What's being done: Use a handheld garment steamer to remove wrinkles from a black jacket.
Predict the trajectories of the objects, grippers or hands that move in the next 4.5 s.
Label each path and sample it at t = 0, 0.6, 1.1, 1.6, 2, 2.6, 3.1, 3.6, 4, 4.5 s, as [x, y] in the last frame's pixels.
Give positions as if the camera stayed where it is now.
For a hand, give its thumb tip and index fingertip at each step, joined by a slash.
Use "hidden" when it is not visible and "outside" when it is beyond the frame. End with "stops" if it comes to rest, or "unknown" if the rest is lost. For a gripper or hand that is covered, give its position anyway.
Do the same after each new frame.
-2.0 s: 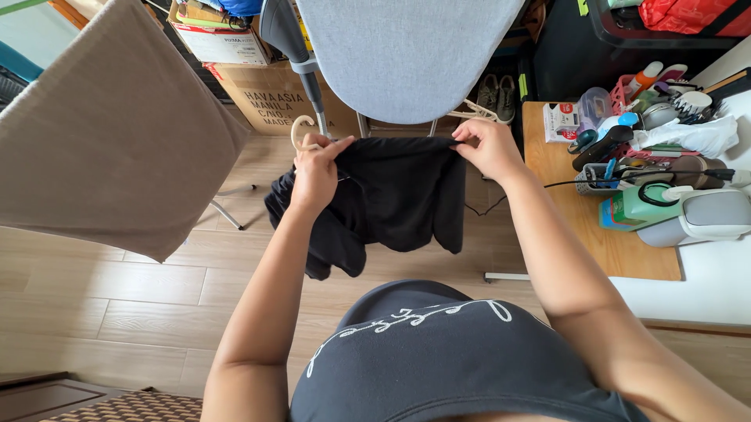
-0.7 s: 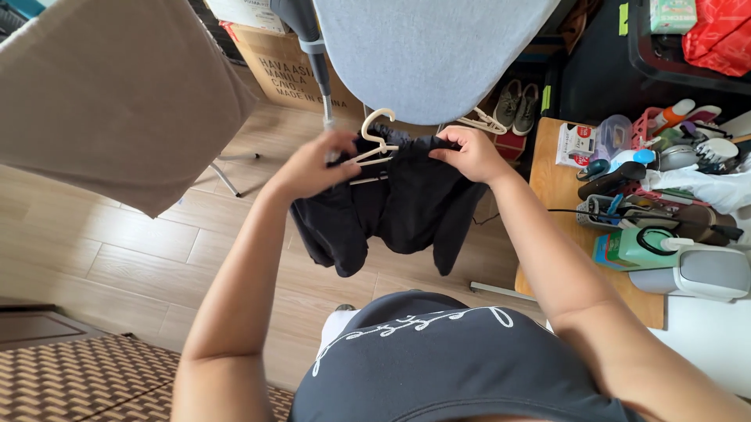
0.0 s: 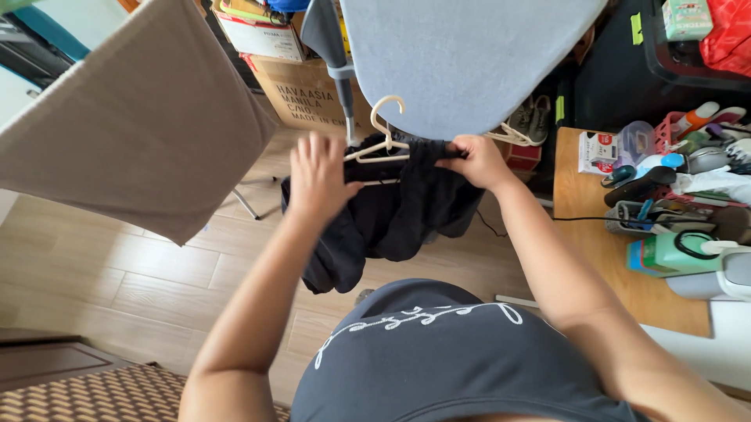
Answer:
black hooded jacket: [378, 211] [384, 188] [405, 176] [403, 168] [419, 172] [412, 187] [407, 190] [408, 181] [407, 198] [411, 146]
cream plastic hanger: [385, 145] [392, 126] [411, 106] [419, 70] [424, 104] [422, 151] [419, 159] [413, 167] [418, 153] outside
left hand: [357, 182]/[338, 143] [353, 200]/[361, 196] [383, 123]/[385, 103] [391, 36]/[391, 32] [393, 98]/[418, 82] [369, 32]/outside [379, 56]/[402, 43] [383, 60]/[416, 21] [409, 66]/[412, 56] [390, 15]/outside
right hand: [438, 164]/[455, 158] [437, 156]/[450, 149] [469, 130]/[482, 121] [488, 98]/[504, 84] [497, 121]/[512, 107] [487, 169]/[501, 157] [481, 171]/[492, 160] [474, 180]/[487, 170] [477, 172]/[494, 161] [519, 46]/[538, 37]

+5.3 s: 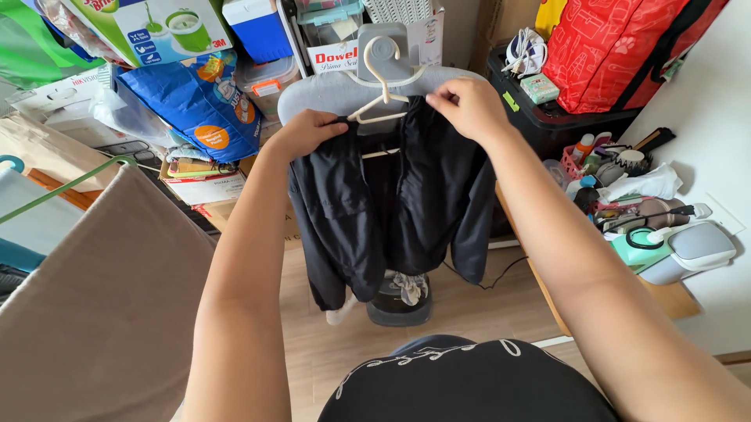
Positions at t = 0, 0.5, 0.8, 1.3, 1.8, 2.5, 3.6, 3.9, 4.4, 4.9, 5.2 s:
black hooded jacket: [390, 205] [390, 203] [391, 212] [386, 214] [396, 202] [394, 202] [393, 180] [394, 182] [380, 190] [390, 197] [396, 199]
cream plastic hanger: [384, 102] [387, 105] [386, 107] [385, 109] [385, 96] [375, 87] [398, 124] stops
left hand: [345, 129]/[341, 131] [350, 105]/[357, 93] [364, 115]/[358, 94] [377, 116]/[374, 96] [397, 109]/[417, 103] [393, 107]/[399, 90] [359, 164]/[334, 168] [366, 174]/[350, 163] [384, 286]/[376, 276] [401, 302]/[404, 294] [406, 305]/[410, 292]
right hand: [427, 104]/[439, 95] [421, 110]/[424, 102] [431, 99]/[430, 100] [412, 107]/[410, 102] [461, 128]/[459, 130] [447, 113]/[450, 113] [498, 183]/[514, 168] [521, 197]/[532, 186] [421, 186]/[435, 190] [420, 229]/[442, 224] [431, 237]/[441, 227]

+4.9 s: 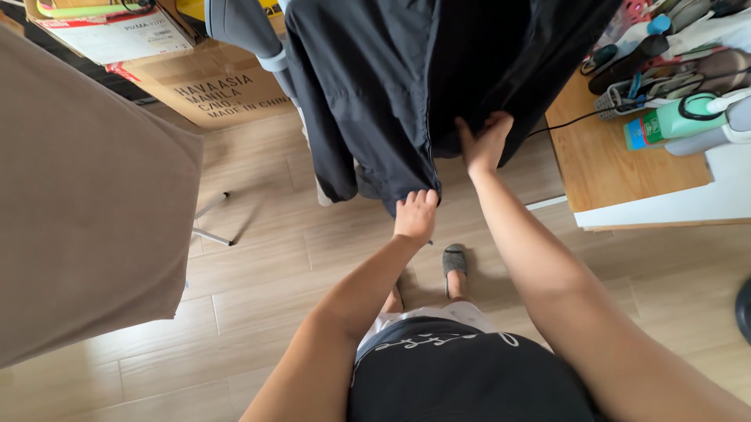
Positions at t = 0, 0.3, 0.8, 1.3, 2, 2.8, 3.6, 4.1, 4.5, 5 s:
black hooded jacket: [422, 82] [431, 85] [428, 101] [428, 97] [454, 105] [446, 110] [369, 114] stops
black power cord with plug: [561, 125] [561, 125] [561, 125] [561, 125] [561, 125] [561, 125] [561, 125] [561, 125] [624, 140] [584, 102]
left hand: [427, 210]/[431, 202] [432, 213]/[438, 199] [459, 212]/[464, 188] [445, 179]/[450, 174] [468, 199]/[456, 192] [472, 275]/[468, 273] [591, 267]/[586, 260] [716, 184]/[712, 181] outside outside/[750, 91]
right hand: [456, 126]/[485, 118] [464, 134]/[479, 121] [439, 254]/[437, 241] [492, 244]/[484, 238] [599, 214]/[582, 216] [588, 228]/[580, 234] [620, 254]/[614, 246] [744, 202]/[738, 202] outside outside

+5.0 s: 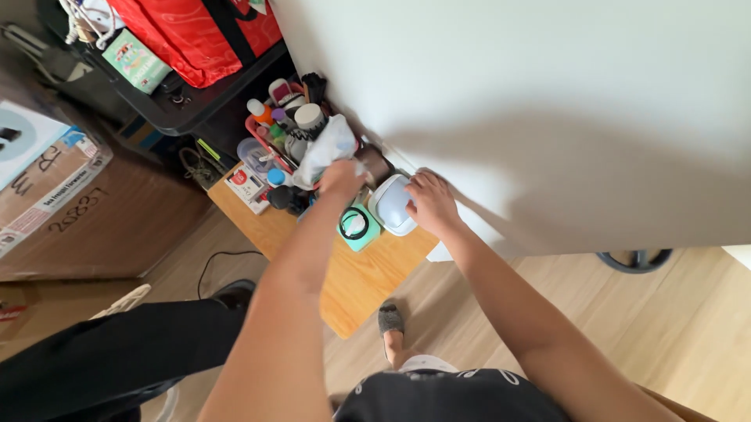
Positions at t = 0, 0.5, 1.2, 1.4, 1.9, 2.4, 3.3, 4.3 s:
black hooded jacket: [106, 358] [106, 358] [106, 358] [106, 358] [106, 358] [106, 358] [106, 358] [75, 313]
black power cord with plug: [241, 252] [288, 235] [267, 256] [254, 262] [206, 241] [178, 265] [143, 364] hidden
left hand: [367, 179]/[355, 172] [280, 197]/[271, 190] [239, 401]/[222, 371] [229, 372]/[218, 332] [110, 284]/[109, 271] [108, 305]/[91, 290] [149, 340]/[113, 352] outside
right hand: [409, 208]/[408, 192] [356, 191]/[364, 201] [132, 217]/[131, 225] [73, 261]/[78, 264] [115, 243]/[126, 270] [83, 277]/[90, 285] outside [214, 282]/[221, 277]

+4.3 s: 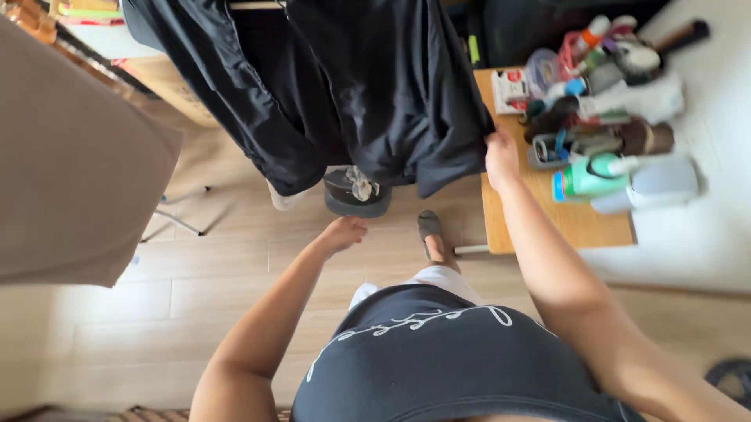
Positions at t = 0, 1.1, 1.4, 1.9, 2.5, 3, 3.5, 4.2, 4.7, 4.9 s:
black hooded jacket: [334, 88] [333, 161] [340, 175] [329, 222] [341, 193] [354, 158] [324, 94] [309, 96] [288, 101] [280, 94]
left hand: [365, 232]/[365, 225] [557, 394]/[547, 328] outside/[590, 354] outside/[610, 385] [480, 367]/[488, 344] [391, 318]/[393, 302] [331, 208]/[327, 200] outside [221, 42]/[205, 20] [202, 41]/[193, 9]
right hand: [489, 139]/[486, 141] [557, 317]/[533, 312] [586, 341]/[574, 332] [667, 416]/[602, 376] [630, 352]/[611, 331] [598, 311]/[584, 299] [487, 212]/[485, 213] [314, 14]/[328, 18] [311, 51]/[327, 57] [299, 60]/[312, 20]

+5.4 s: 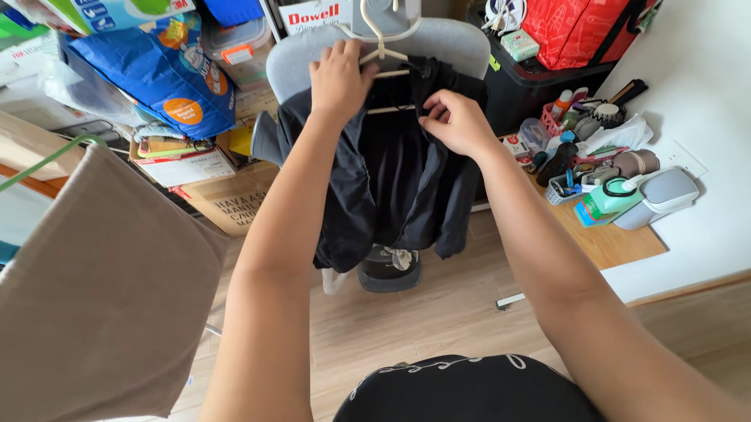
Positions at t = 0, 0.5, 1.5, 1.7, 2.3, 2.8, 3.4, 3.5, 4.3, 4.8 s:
black hooded jacket: [385, 164] [406, 203] [549, 271] [570, 272] [566, 267] [517, 293] [494, 297] [490, 296] [528, 312] [532, 328]
cream plastic hanger: [383, 59] [445, 156] [572, 275] [589, 283] [546, 222] [574, 229] [579, 236] [581, 232] [630, 292] [633, 323]
left hand: [368, 59]/[360, 48] [411, 144]/[410, 132] [516, 236]/[522, 228] [525, 241]/[539, 234] [519, 195]/[521, 190] [552, 216]/[544, 215] [561, 216]/[561, 212] [565, 210]/[564, 209] [555, 262]/[580, 263] [576, 311]/[578, 284]
right hand: [422, 122]/[428, 108] [529, 98]/[528, 106] [693, 279]/[674, 230] outside/[716, 264] outside [657, 257]/[639, 232] [554, 288]/[565, 249] [530, 299]/[546, 260] [587, 312]/[580, 291] [591, 325]/[584, 299]

